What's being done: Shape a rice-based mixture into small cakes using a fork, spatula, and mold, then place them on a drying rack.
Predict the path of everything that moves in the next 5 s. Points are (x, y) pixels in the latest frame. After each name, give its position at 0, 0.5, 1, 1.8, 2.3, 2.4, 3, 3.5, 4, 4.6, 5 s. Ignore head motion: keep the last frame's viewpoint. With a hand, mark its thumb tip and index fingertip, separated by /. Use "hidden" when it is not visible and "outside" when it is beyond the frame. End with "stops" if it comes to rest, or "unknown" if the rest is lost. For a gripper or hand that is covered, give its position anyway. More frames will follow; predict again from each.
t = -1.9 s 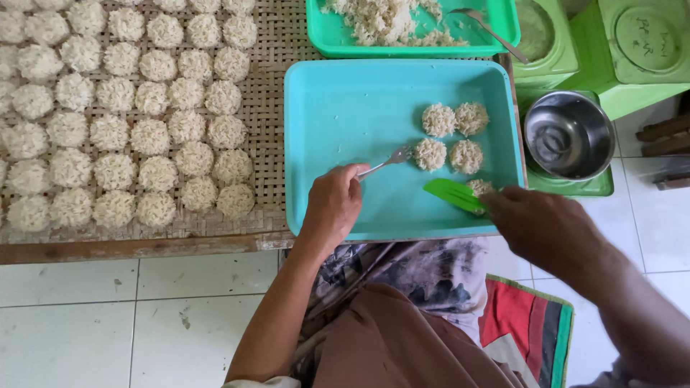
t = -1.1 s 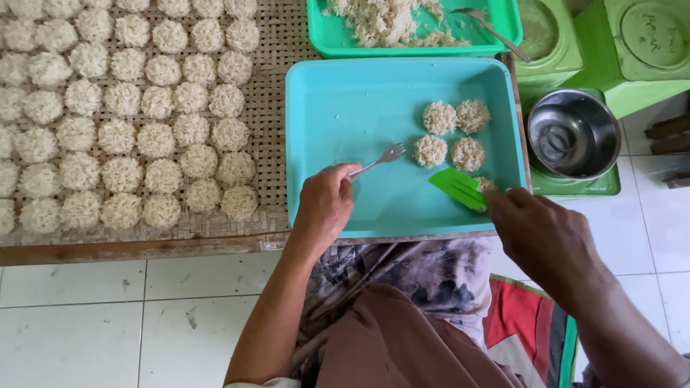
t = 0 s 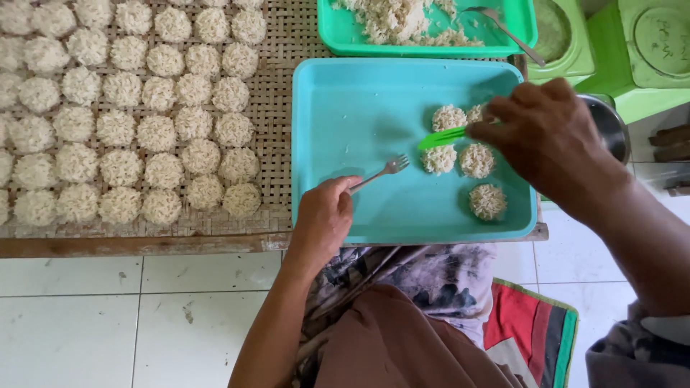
metal fork: (379, 174) (380, 176) (402, 156) (409, 155) (406, 158) (406, 157) (394, 161) (393, 165) (387, 167) (359, 149) (290, 4)
green plastic spatula: (450, 136) (453, 150) (477, 149) (492, 209) (471, 185) (479, 178) (475, 163) (499, 148) (482, 156) (443, 149) (405, 17)
round rice cake: (438, 158) (438, 158) (438, 158) (438, 158) (438, 158) (438, 158) (438, 158) (438, 158) (427, 156) (398, 136) outside
left hand: (346, 196)/(357, 179) (347, 195)/(358, 179) (375, 173)/(383, 163) (379, 172)/(389, 158) (376, 179)/(388, 161) (375, 181)/(387, 162) (360, 186)/(373, 168) (361, 188)/(372, 170) (359, 191)/(371, 173) (329, 173)/(345, 154) (256, 46)/(279, 22)
right hand: (493, 129)/(473, 128) (491, 153)/(478, 150) (531, 153)/(501, 142) (535, 230)/(515, 208) (516, 204)/(492, 184) (530, 201)/(505, 188) (517, 188)/(499, 166) (545, 159)/(515, 139) (514, 165)/(487, 148) (468, 167)/(454, 142) (435, 46)/(424, 14)

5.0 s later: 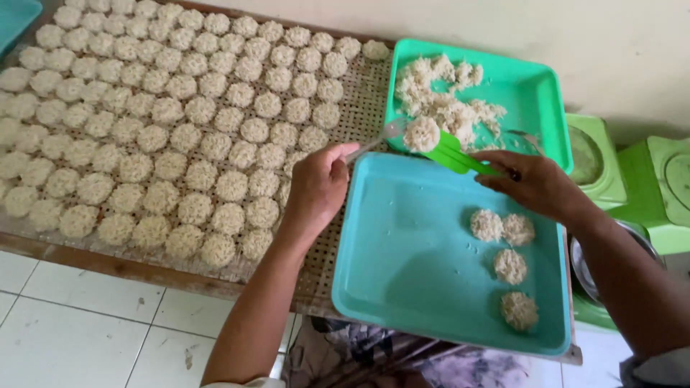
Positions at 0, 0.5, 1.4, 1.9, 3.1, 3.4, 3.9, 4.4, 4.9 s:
metal fork: (375, 141) (333, 55) (331, 59) (337, 63) (332, 61) (329, 64) (324, 41) (323, 41) (326, 46)
green plastic spatula: (459, 158) (396, 61) (386, 25) (383, 34) (397, 24) (395, 28) (377, 22) (403, 18) (401, 19)
round rice cake: (422, 135) (360, 52) stops
left hand: (341, 165)/(361, 150) (319, 70)/(331, 65) (313, 70)/(323, 63) (320, 76)/(328, 66) (313, 73)/(323, 66) (312, 76)/(319, 72) (306, 57)/(314, 46) (305, 62)/(314, 47) (309, 64)/(317, 51)
right hand: (483, 186)/(475, 159) (417, 73)/(409, 60) (416, 16)/(406, 17) (415, 17)/(394, 21) (426, 23)/(414, 19) (417, 27)/(421, 29) (396, 18)/(391, 20) (424, 17)/(432, 20) (427, 12)/(428, 22)

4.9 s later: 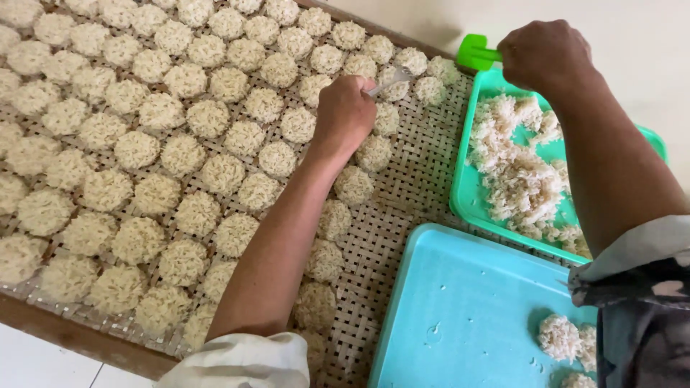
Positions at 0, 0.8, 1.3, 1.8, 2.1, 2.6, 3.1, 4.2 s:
metal fork: (388, 82) (431, 139) outside outside outside outside outside outside
green plastic spatula: (483, 54) (570, 136) outside outside outside outside outside outside
left hand: (362, 103)/(373, 85) (386, 156)/(410, 140) outside outside outside outside outside outside
right hand: (522, 52)/(518, 63) (688, 184)/(668, 177) outside outside outside outside outside outside

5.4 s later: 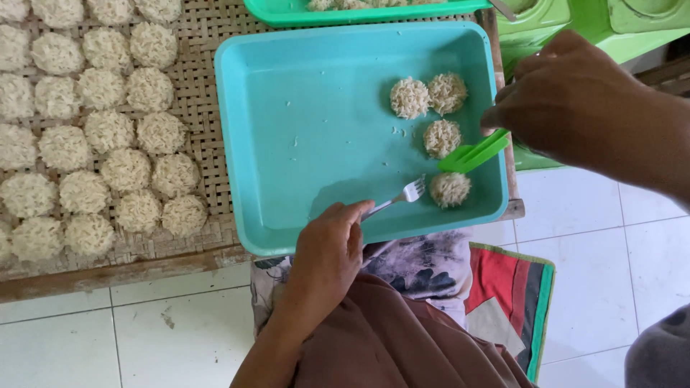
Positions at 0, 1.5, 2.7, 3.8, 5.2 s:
metal fork: (394, 200) (369, 203) (331, 194) outside outside
green plastic spatula: (480, 152) (450, 160) (427, 170) outside outside
round rice cake: (450, 189) (450, 189) (382, 178) outside outside
left hand: (357, 228)/(367, 203) (332, 232)/(345, 208) (299, 228)/(311, 203) outside outside
right hand: (527, 122)/(489, 117) (524, 158)/(483, 146) (457, 159)/(445, 157) outside outside

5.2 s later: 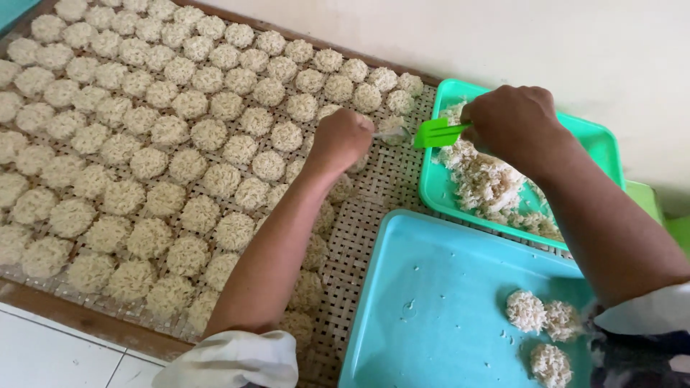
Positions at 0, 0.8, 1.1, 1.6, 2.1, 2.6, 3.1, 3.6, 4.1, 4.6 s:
metal fork: (388, 134) (370, 115) (352, 135) (359, 147) (355, 148) (331, 141) (326, 145) (355, 182) outside (454, 383)
green plastic spatula: (442, 133) (424, 123) (429, 119) (410, 115) (409, 114) (386, 118) (400, 143) (456, 147) outside outside
left hand: (368, 133)/(369, 144) (350, 128)/(361, 126) (329, 145)/(337, 134) (343, 159)/(346, 162) (337, 161)/(345, 159) (305, 156)/(314, 146) (301, 163)/(318, 154) (315, 208)/(329, 188) outside outside/(426, 381)
right hand: (472, 135)/(477, 133) (456, 127)/(457, 127) (467, 117)/(465, 118) (449, 112)/(439, 103) (448, 102)/(432, 97) (425, 112)/(415, 106) (445, 131)/(430, 137) (528, 158)/(486, 139) outside outside

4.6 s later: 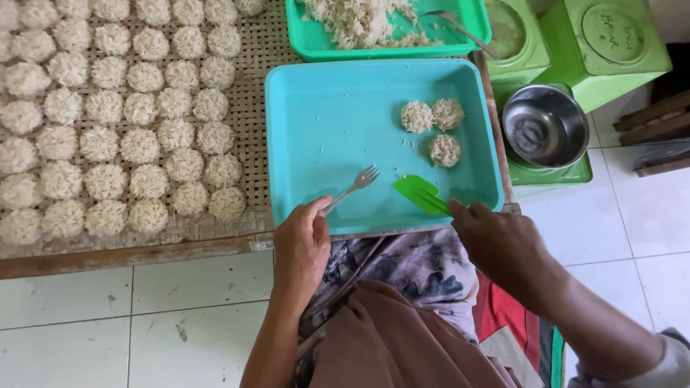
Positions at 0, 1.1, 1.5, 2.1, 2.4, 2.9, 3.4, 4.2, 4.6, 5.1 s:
metal fork: (350, 190) (348, 189) (347, 189) (350, 190) (350, 191) (376, 191) (382, 191) (400, 185) (404, 185) (397, 186)
green plastic spatula: (428, 197) (456, 150) (456, 152) (439, 160) (432, 150) (472, 137) (460, 140) (493, 137) (494, 147) (482, 205)
left hand: (317, 216)/(330, 198) (323, 220)/(327, 199) (320, 220)/(326, 199) (322, 220)/(329, 198) (322, 220)/(328, 200) (347, 213)/(354, 194) (356, 212)/(362, 195) (372, 204)/(379, 191) (375, 203)/(382, 190) (368, 210)/(376, 193)
right hand: (465, 224)/(454, 209) (505, 148)/(482, 143) (508, 149)/(490, 143) (476, 158)/(462, 151) (477, 146)/(459, 140) (527, 134)/(500, 134) (508, 139)/(482, 132) (543, 145)/(527, 140) (535, 142)/(519, 144) (530, 235)/(508, 210)

